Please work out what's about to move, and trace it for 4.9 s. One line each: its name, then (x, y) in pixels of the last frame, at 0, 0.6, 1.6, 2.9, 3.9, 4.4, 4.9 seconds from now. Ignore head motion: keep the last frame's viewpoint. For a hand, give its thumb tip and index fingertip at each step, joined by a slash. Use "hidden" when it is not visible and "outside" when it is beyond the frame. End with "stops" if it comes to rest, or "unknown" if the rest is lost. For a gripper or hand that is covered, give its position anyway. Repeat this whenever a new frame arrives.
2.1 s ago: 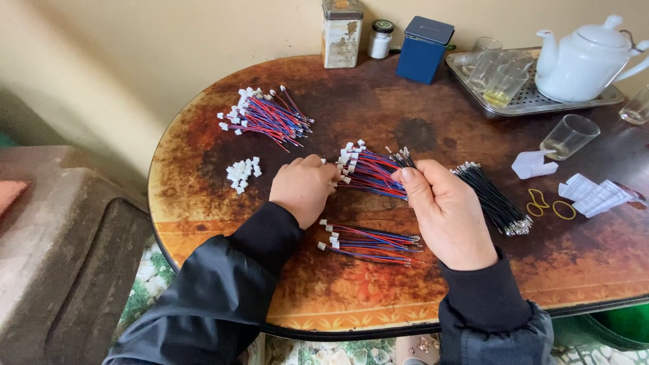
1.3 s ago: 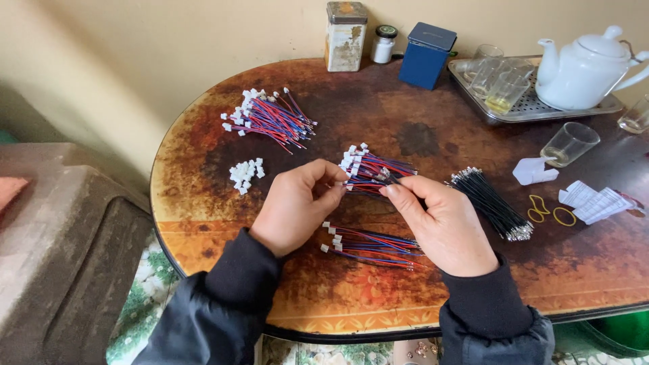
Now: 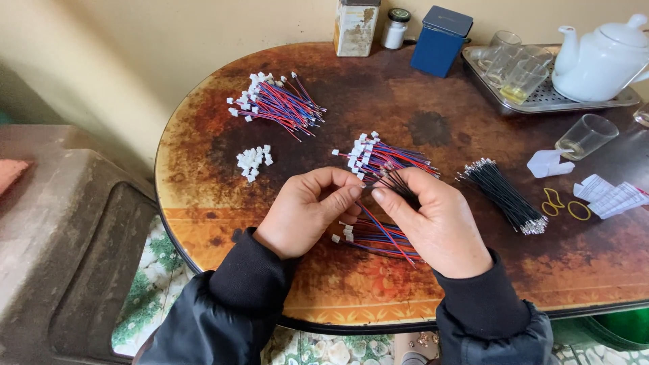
bunch of black wires: (398, 184) (391, 185) (393, 185) (387, 187) (382, 190) (428, 152) (455, 144)
red and blue wire with white connector: (385, 229) (381, 230) (370, 200) (365, 196) (361, 197) (378, 216) (387, 223)
left hand: (360, 188)/(362, 190) (356, 185)/(360, 184) (350, 188)/(352, 174) (350, 190)/(352, 178) (352, 192)/(353, 181) (343, 192)/(343, 181) (339, 177)/(343, 166)
right hand: (379, 188)/(374, 189) (374, 186)/(370, 192) (378, 188)/(375, 200) (374, 191)/(375, 202) (370, 189)/(371, 199) (414, 160)/(403, 170) (449, 154)/(434, 164)

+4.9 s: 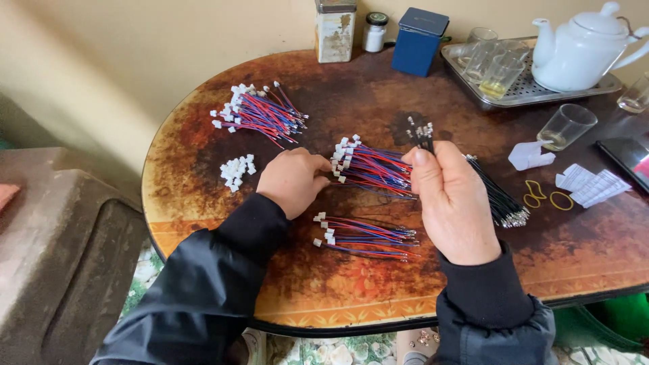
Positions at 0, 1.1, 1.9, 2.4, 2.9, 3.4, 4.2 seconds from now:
bunch of black wires: (425, 141) (380, 169) (375, 175) (354, 185) (368, 188) (373, 188) (374, 187)
red and blue wire with white connector: hidden (358, 172) (355, 181) (350, 182) (344, 183) (348, 195) (348, 199)
left hand: (323, 180)/(327, 169) (321, 174)/(331, 171) (332, 184)/(335, 180) (341, 193)/(341, 191) (329, 185)/(333, 173) (333, 199)/(336, 183) (332, 204)/(333, 185)
right hand: (419, 152)/(408, 162) (379, 176)/(373, 184) (377, 184)/(370, 189) (357, 193)/(351, 196) (359, 194)/(357, 191) (361, 193)/(365, 185) (359, 194)/(361, 187)

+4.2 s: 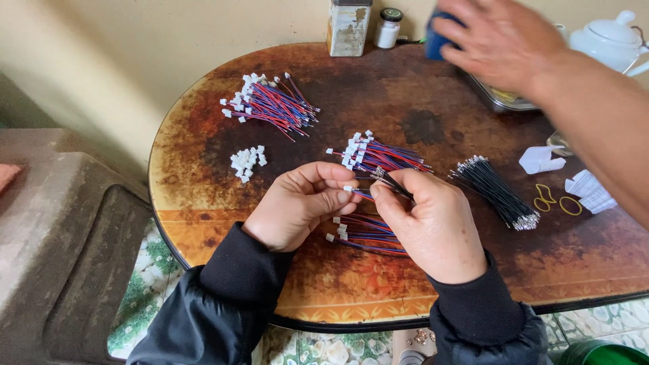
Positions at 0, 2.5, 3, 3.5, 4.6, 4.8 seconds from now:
bunch of black wires: (392, 184) hidden hidden (376, 176) (383, 182) (380, 185)
red and blue wire with white connector: hidden (367, 177) (363, 177) (370, 197) (358, 185) (357, 187)
left hand: (347, 198)/(349, 179) (331, 176)/(330, 172) (325, 177)/(326, 175) (345, 184)/(352, 182) stops

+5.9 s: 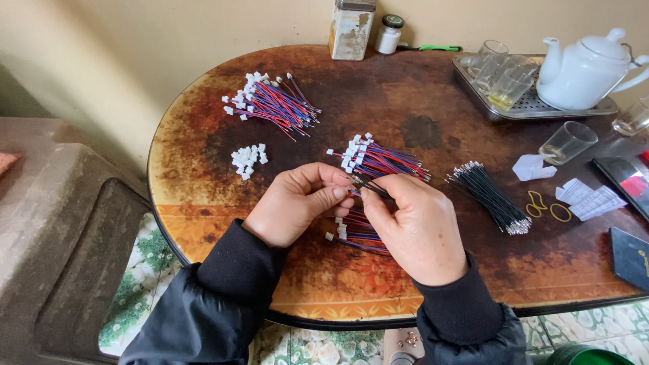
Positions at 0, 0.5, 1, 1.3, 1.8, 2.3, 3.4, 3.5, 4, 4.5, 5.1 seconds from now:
bunch of black wires: (373, 187) (365, 190) (451, 146) (446, 139) (430, 148) (419, 153) (378, 176) (374, 175) (388, 179) stops
red and blue wire with white connector: (356, 194) (352, 197) (370, 207) (366, 208) (366, 208) (366, 208) hidden hidden hidden hidden hidden
red and blue wire with white connector: hidden hidden hidden hidden hidden (383, 182) (375, 209) (371, 209) (372, 208) (370, 207) (360, 184)
left hand: (344, 190)/(349, 185) (347, 192)/(349, 189) (332, 194)/(337, 191) (337, 172)/(341, 165) (347, 174)/(346, 166) (349, 176)/(347, 172) (364, 176)/(366, 176) (363, 178)/(364, 178) (360, 179)/(362, 183) (355, 180)/(359, 183) (344, 175)/(354, 173)
right hand: (365, 187)/(369, 191) (362, 188)/(361, 191) (437, 156)/(420, 160) (446, 153)/(432, 162) (433, 159)/(422, 166) (423, 164)/(413, 168) (382, 181)/(377, 189) (379, 180)/(374, 188) (376, 183)/(374, 183) stops

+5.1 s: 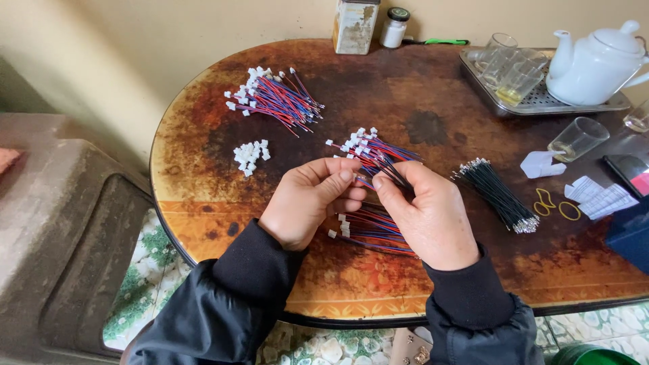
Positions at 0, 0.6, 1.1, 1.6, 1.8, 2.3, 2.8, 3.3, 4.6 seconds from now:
bunch of black wires: (393, 174) (397, 175) (393, 176) (381, 178) (379, 177) (376, 181) (472, 141) (432, 147) (391, 180)
red and blue wire with white connector: (366, 182) (366, 183) (365, 183) (361, 180) (359, 181) (358, 188) (380, 208) (382, 206) hidden
red and blue wire with white connector: hidden hidden hidden hidden hidden hidden hidden (378, 172) (365, 183)
left hand: (349, 172)/(359, 170) (347, 169)/(357, 172) (348, 171)/(356, 172) (348, 171)/(354, 171) (350, 174)/(354, 175) (355, 176)/(359, 180) (334, 186)/(342, 184) (337, 163)/(337, 156) (345, 178)/(355, 178)
right hand: (379, 177)/(378, 181) (380, 178)/(378, 181) (377, 177)/(379, 184) (370, 180)/(372, 181) (367, 181)/(367, 184) (365, 182)/(365, 188) (458, 150)/(438, 152) (436, 158)/(425, 165) (377, 182)/(378, 184)

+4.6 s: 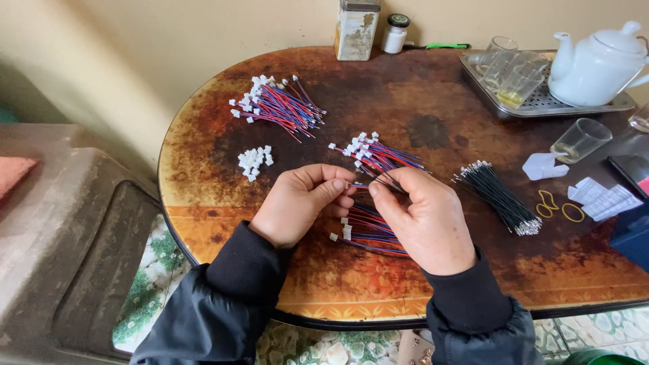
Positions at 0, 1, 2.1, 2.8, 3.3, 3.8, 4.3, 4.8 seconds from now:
bunch of black wires: (388, 182) (380, 188) (377, 193) (454, 143) (406, 167) (375, 183) (378, 182) (401, 181)
red and blue wire with white connector: (361, 186) (358, 191) (357, 197) (383, 193) (384, 210) hidden hidden hidden
left hand: (344, 181)/(354, 181) (346, 187)/(352, 188) (348, 191)/(357, 189) (340, 196)/(344, 193) (351, 191)/(345, 188) (367, 186)/(367, 193) (363, 185)/(366, 187) (357, 189)/(365, 181)
right hand: (375, 185)/(376, 186) (374, 190)/(377, 183) (370, 195)/(371, 189) (445, 157)/(431, 151) (409, 177)/(408, 181) (378, 193)/(377, 199) (378, 191)/(378, 190) (381, 187)/(381, 189)

